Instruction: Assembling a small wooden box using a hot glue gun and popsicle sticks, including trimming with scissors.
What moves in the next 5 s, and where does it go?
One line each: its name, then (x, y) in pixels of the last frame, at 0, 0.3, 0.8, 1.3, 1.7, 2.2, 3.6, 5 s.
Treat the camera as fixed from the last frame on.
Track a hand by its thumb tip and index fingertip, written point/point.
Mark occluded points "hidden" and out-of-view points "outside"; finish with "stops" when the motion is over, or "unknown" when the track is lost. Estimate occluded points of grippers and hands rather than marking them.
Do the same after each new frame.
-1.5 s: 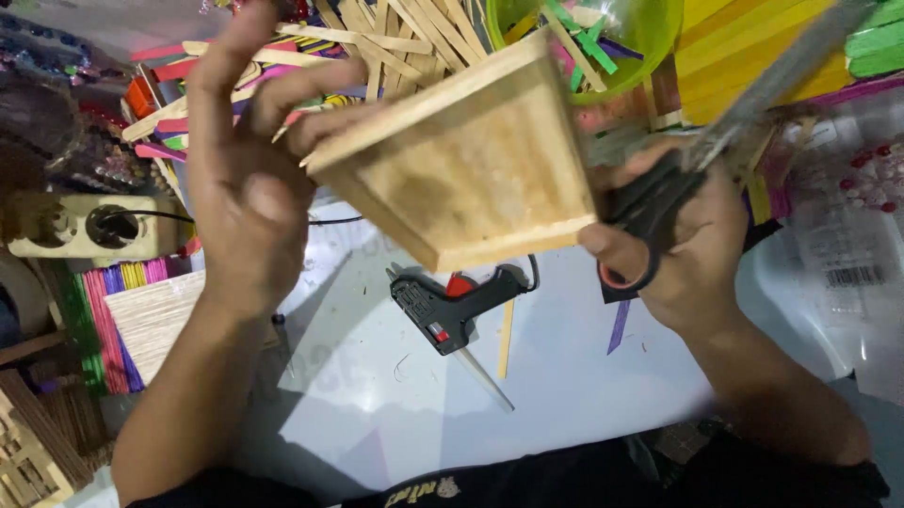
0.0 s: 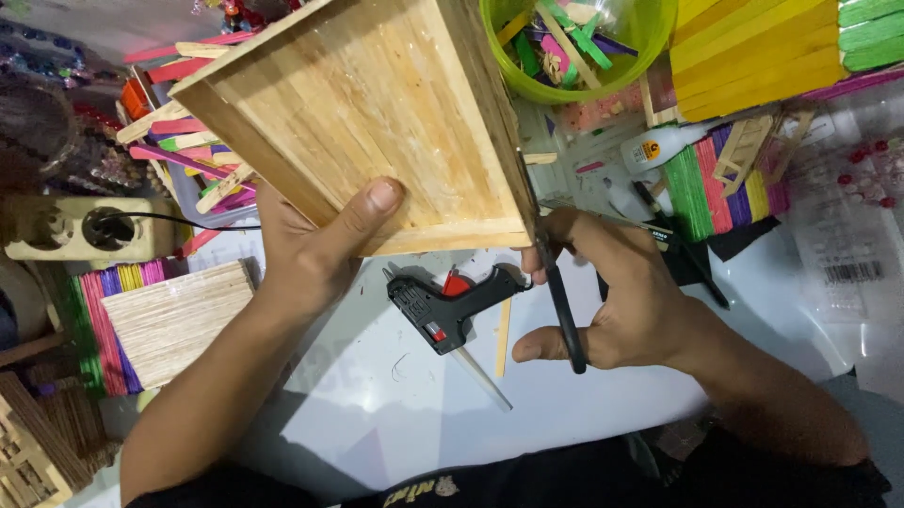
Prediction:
shallow popsicle-stick wooden box: (370, 120) (373, 119) (379, 120) (371, 123) (363, 125) (371, 124) (403, 153) (423, 182)
left hand: (389, 185)/(366, 126) (390, 185)/(368, 128) (391, 183)/(373, 120) (391, 185)/(370, 128) (386, 185)/(360, 122) (388, 187)/(369, 125) (413, 208)/(392, 151) (424, 221)/(410, 154)
right hand: (518, 359)/(531, 260) (520, 361)/(531, 272) (540, 382)/(510, 257) (523, 370)/(515, 251) (511, 356)/(520, 257) (506, 345)/(534, 274) (510, 349)/(548, 279) (510, 368)/(558, 286)

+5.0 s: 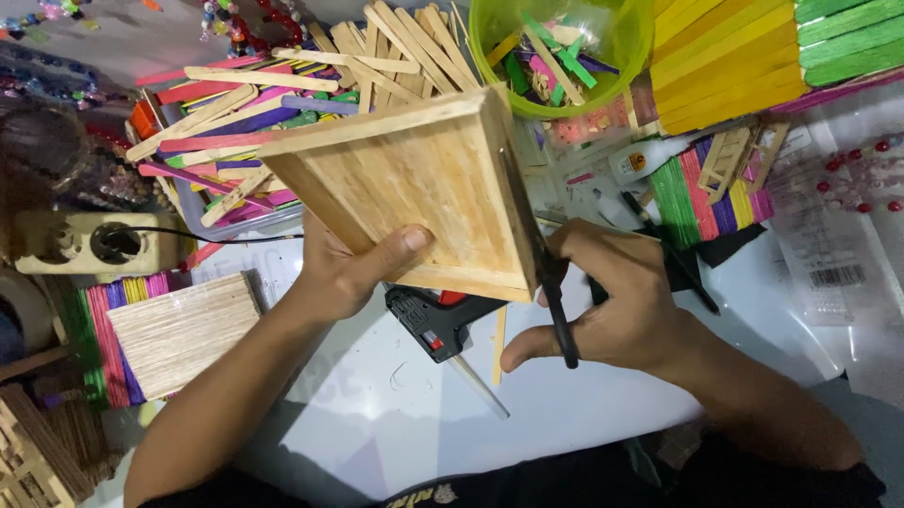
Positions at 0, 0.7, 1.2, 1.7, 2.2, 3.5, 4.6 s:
shallow popsicle-stick wooden box: (417, 195) (422, 203) (428, 202) (433, 213) (445, 226) (459, 236) (409, 197)
black-handled scissors: (538, 254) (542, 253) (548, 252) (551, 257) (556, 253) (566, 248) (556, 228)
left hand: (418, 232)/(404, 169) (426, 240)/(410, 171) (432, 241)/(413, 173) (438, 249)/(425, 180) (445, 255)/(432, 183) (453, 264)/(445, 195) (396, 248)/(426, 183)
right hand: (501, 372)/(547, 292) (505, 373)/(556, 293) (511, 366)/(537, 247) (518, 375)/(538, 243) (519, 372)/(545, 253) (530, 381)/(547, 248) (577, 299)/(564, 192)

